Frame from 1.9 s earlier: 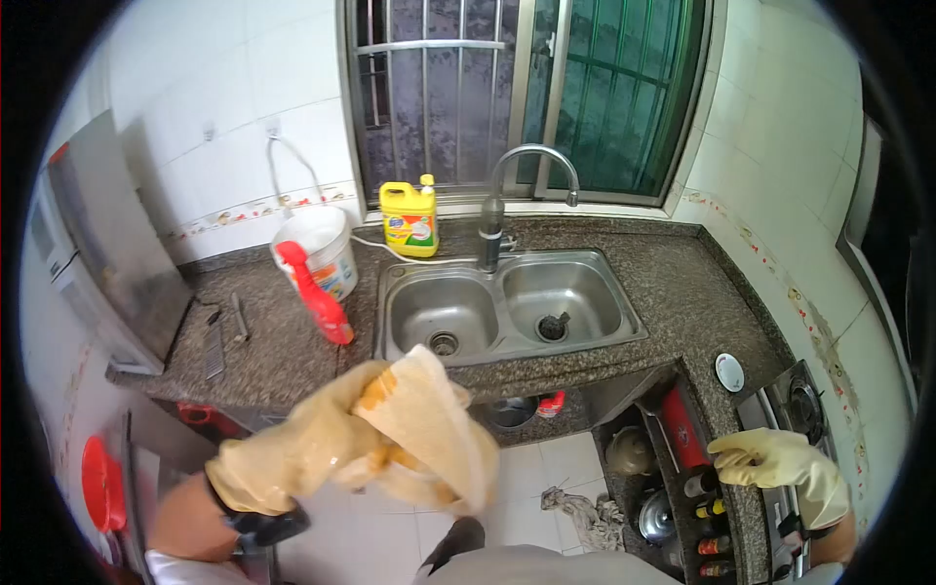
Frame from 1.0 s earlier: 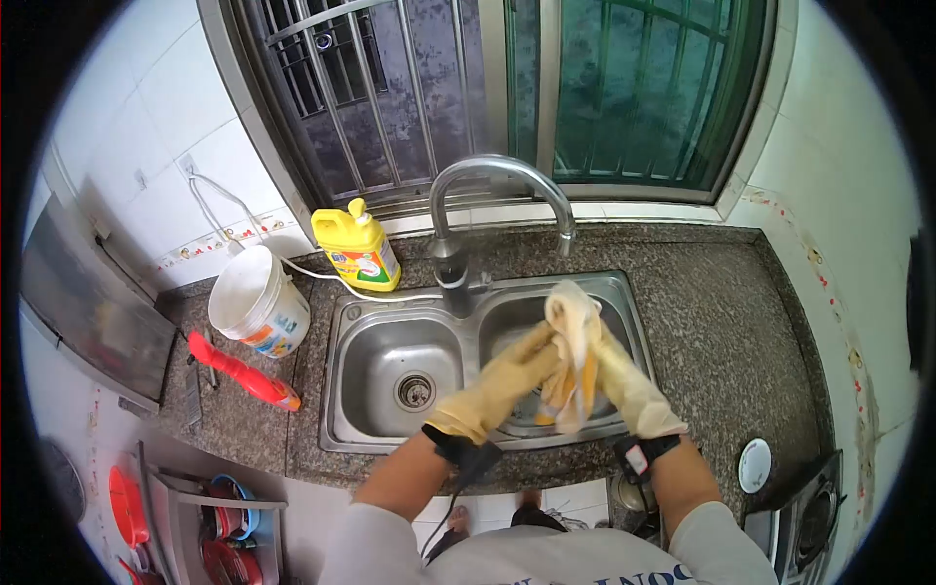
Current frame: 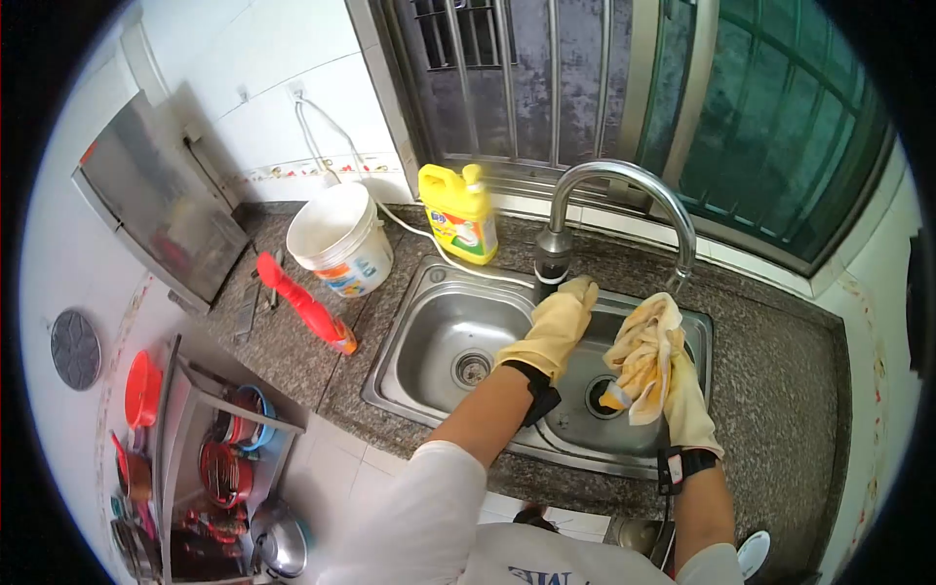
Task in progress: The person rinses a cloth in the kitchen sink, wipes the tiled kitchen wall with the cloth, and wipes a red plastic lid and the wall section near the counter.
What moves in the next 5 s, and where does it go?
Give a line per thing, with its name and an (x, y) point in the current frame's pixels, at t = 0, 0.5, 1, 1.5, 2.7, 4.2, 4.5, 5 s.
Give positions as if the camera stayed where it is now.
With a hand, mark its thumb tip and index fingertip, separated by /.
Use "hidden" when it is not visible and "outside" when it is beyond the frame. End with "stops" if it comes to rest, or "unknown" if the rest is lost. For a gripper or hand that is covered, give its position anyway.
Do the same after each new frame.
yellow and white cloth: (643, 358) (623, 349) (620, 354) (618, 353) (618, 349) (642, 344) (638, 339) (651, 335)
left hand: (592, 291)/(585, 278) (583, 316)/(586, 286) (583, 308)/(584, 288) (580, 312)/(580, 292) (572, 316)/(571, 302) (641, 307)/(644, 311) (629, 324)/(638, 336) (634, 316)/(645, 321)
right hand: (665, 337)/(658, 328) (648, 325)/(645, 319) (642, 333)/(643, 325) (642, 331)/(640, 323) (644, 329)/(648, 321) (659, 327)/(648, 325) (649, 299)/(644, 313) (668, 314)/(664, 303)

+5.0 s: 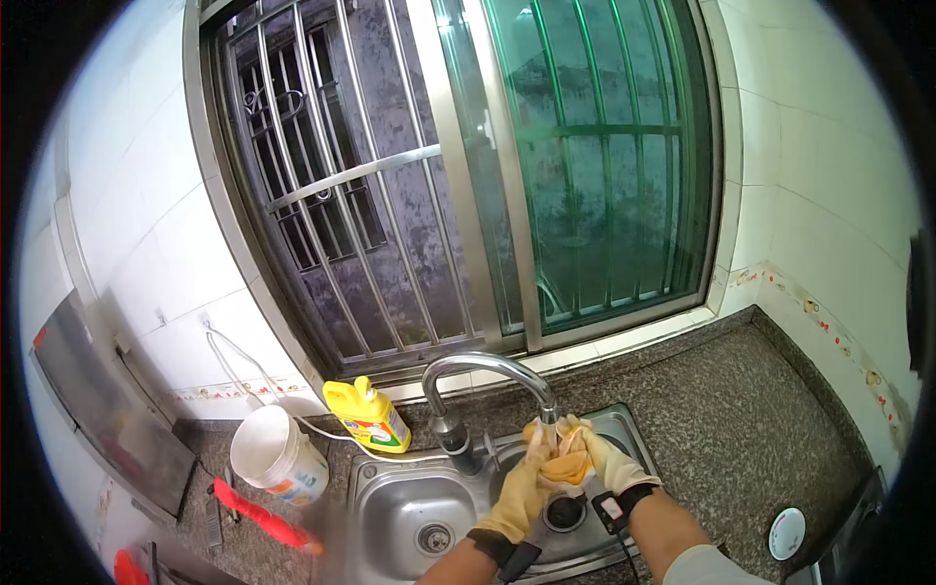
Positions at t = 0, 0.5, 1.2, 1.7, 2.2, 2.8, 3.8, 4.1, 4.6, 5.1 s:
yellow and white cloth: (562, 453) (540, 451) (559, 466) (567, 470) (557, 464) (549, 450) (548, 454) (550, 443) (533, 487) (474, 496)
dark sink drain strainer: (565, 512) (565, 512) (565, 512) (565, 512) (565, 512) (565, 512) (565, 512) (565, 512) (565, 512) (555, 490)
left hand: (536, 449)/(551, 446) (536, 436)/(562, 434) (535, 431)/(555, 439) (542, 449)/(555, 447) (531, 445)/(534, 438) (546, 437)/(563, 434) (527, 423)/(560, 427) (559, 431)/(561, 429) (512, 455)/(520, 460) (453, 466)/(467, 463)
right hand: (571, 429)/(564, 422) (542, 445)/(550, 443) (565, 434)/(559, 434) (558, 437)/(561, 428) (577, 437)/(560, 441) (530, 447)/(540, 431) (543, 469)/(552, 425) (551, 436)/(561, 425) (554, 484)/(559, 479) (564, 484)/(571, 480)

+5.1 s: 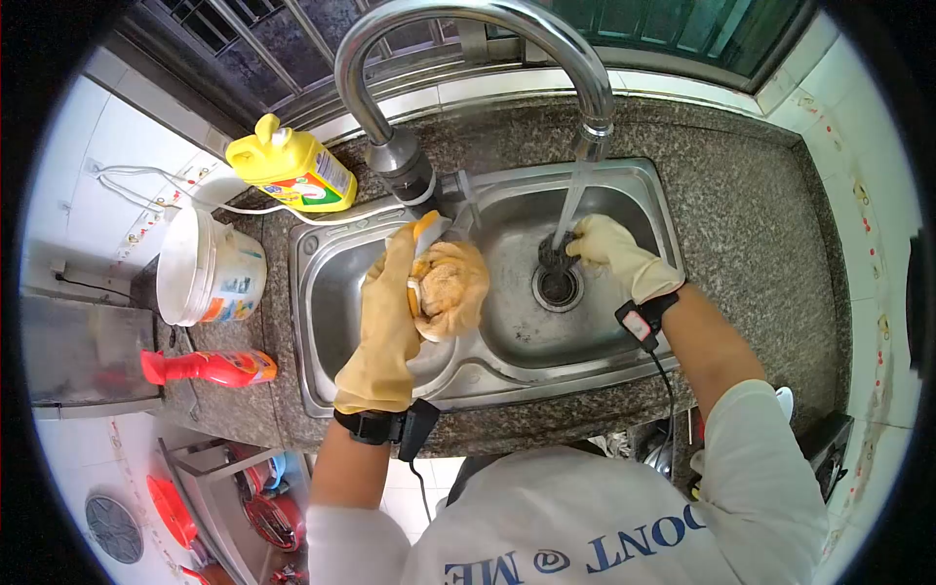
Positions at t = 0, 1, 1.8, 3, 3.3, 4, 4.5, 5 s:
yellow and white cloth: (446, 284) (388, 342) (487, 289) (587, 297) (609, 304) (579, 336) (596, 470) outside
dark sink drain strainer: (554, 260) hidden (559, 284) (559, 284) (559, 284) hidden hidden hidden
left hand: (409, 234)/(434, 224) (339, 302)/(367, 284) (458, 252)/(483, 233) (611, 262)/(591, 274) (639, 276)/(624, 289) (614, 264)/(595, 259) (636, 484)/(634, 405) outside
right hand: (567, 253)/(575, 248) (470, 199)/(460, 229) (460, 320)/(487, 233) (603, 259)/(581, 273) (601, 267)/(583, 284) (690, 340)/(688, 306) (703, 563)/(708, 550) outside

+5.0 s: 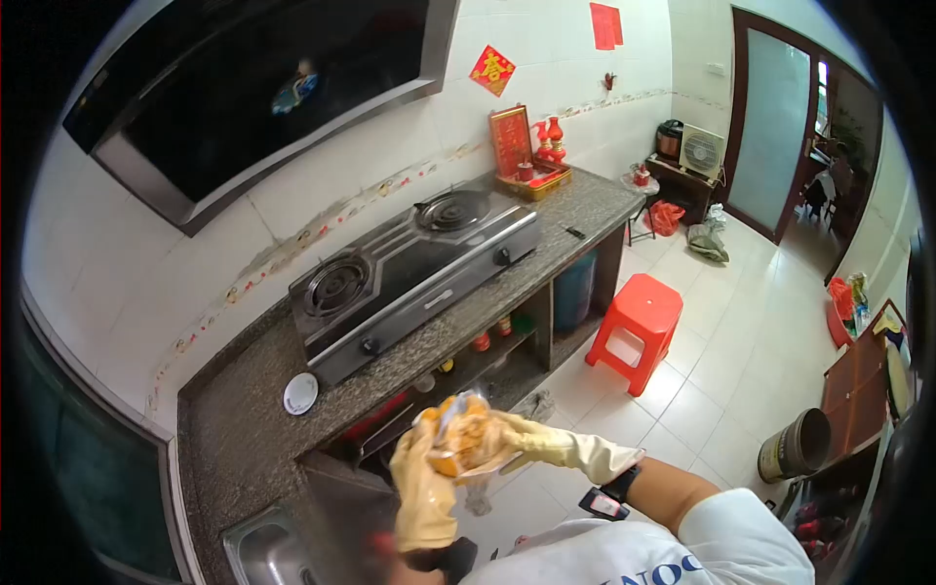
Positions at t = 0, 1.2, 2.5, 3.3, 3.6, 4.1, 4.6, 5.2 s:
yellow and white cloth: (462, 436) (756, 263) (747, 151) (745, 139) (738, 116) (724, 90) (718, 103) (707, 169)
left hand: (424, 422)/(430, 417) (742, 219)/(746, 223) (719, 118)/(716, 122) (739, 144)/(739, 144) (732, 107)/(735, 108) (717, 67)/(709, 74) (713, 81)/(705, 80) (696, 173)/(688, 177)
right hand: (503, 434)/(486, 412) (772, 282)/(769, 275) (775, 164)/(776, 168) (748, 121)/(748, 126) (757, 140)/(750, 139) (769, 130)/(762, 126) (714, 111)/(697, 115) (707, 161)/(696, 153)

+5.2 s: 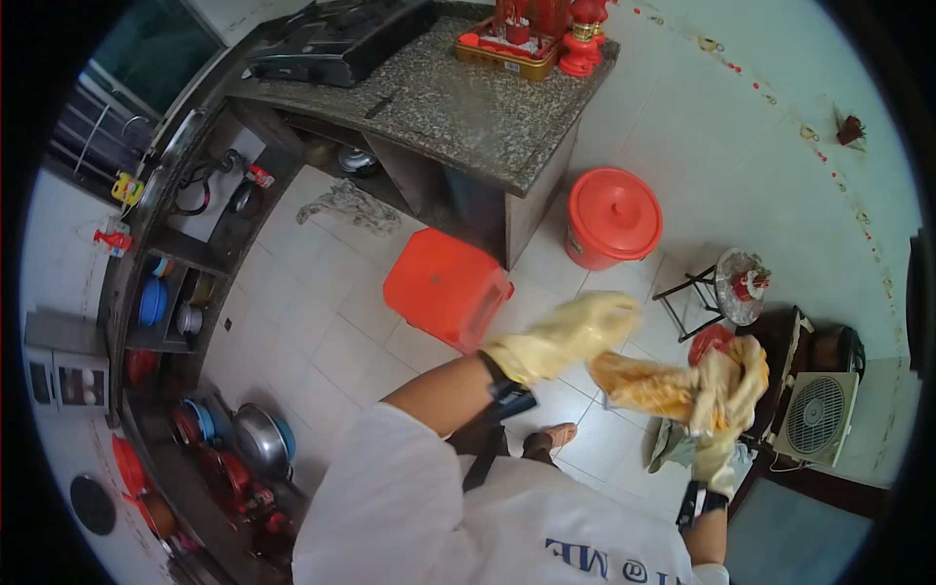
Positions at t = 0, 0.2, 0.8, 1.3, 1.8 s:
yellow and white cloth: (695, 386) (688, 405) (674, 479) (718, 501) (786, 461)
red plastic stool: (446, 288) (446, 288) (486, 309) (619, 295) (640, 281)
left hand: (630, 325)/(629, 305) (480, 290)/(472, 288) (500, 314)/(485, 297) (617, 323)/(608, 303) (349, 218)/(345, 180)
right hand: (713, 383)/(747, 355) (680, 402)/(723, 386) (689, 477)/(710, 463) (740, 497)/(750, 486) (807, 459)/(822, 449)

